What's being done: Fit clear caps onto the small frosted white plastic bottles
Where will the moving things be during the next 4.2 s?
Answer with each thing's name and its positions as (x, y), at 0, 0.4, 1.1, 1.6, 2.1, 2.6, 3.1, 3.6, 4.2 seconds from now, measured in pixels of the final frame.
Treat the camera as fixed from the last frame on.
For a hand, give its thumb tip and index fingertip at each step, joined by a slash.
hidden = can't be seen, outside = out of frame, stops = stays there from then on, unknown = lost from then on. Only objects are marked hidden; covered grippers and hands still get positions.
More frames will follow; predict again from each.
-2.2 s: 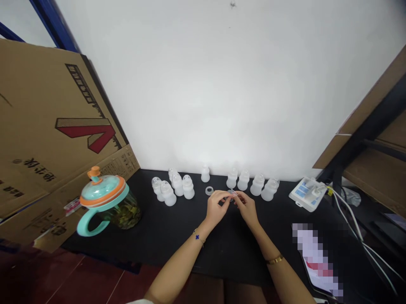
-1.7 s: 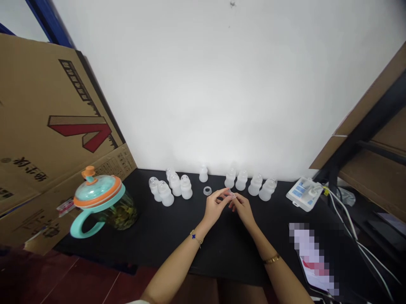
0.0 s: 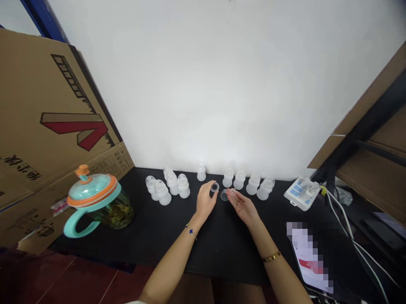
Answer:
frosted white screw collar ring: (215, 187) (217, 187) (218, 187) (221, 190) (223, 192) (224, 193) stops
left hand: (216, 190)/(216, 181) (220, 190)/(218, 183) (220, 191)/(217, 181) (223, 193)/(220, 183) (225, 195)/(223, 185) (226, 196)/(225, 187) (228, 200)/(229, 190) (227, 197)/(230, 192) (227, 196)/(230, 193)
right hand: (235, 193)/(232, 188) (235, 193)/(233, 188) (236, 189)/(227, 188) (234, 189)/(225, 188) (234, 190)/(224, 188) (233, 190)/(225, 190) stops

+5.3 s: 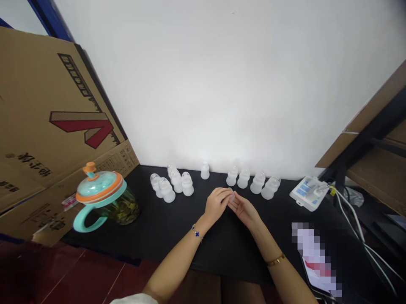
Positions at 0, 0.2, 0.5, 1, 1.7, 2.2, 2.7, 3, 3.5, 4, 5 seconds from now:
left hand: (231, 195)/(235, 193) (231, 195)/(235, 193) (230, 194)/(234, 193) (226, 187)/(228, 187) (231, 192)/(229, 187) (229, 191)/(229, 188) (228, 191)/(228, 188) (229, 193)/(229, 187) (229, 192)/(229, 193) (229, 195)/(231, 193) (228, 195)/(228, 195)
right hand: (233, 192)/(231, 191) (233, 192)/(231, 192) (234, 192)/(231, 191) (231, 194)/(229, 188) (235, 192)/(234, 189) (233, 192)/(232, 189) (227, 198)/(224, 196) (230, 194)/(228, 195) (230, 194)/(228, 193) (230, 195)/(228, 194) (230, 195)/(228, 196)

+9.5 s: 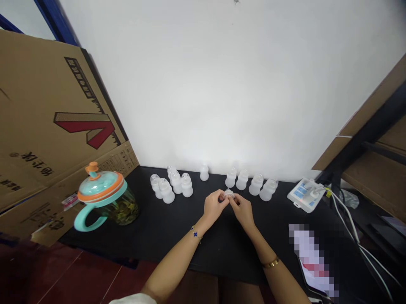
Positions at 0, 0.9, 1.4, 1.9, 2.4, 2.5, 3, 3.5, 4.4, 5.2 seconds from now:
right hand: (229, 196)/(231, 203) (229, 195)/(229, 203) (230, 195)/(227, 197) (230, 195)/(227, 195) (228, 197)/(227, 196) (228, 197)/(227, 197) (229, 195)/(228, 198) (229, 195)/(227, 195) (229, 196)/(227, 198) (229, 197)/(228, 201)

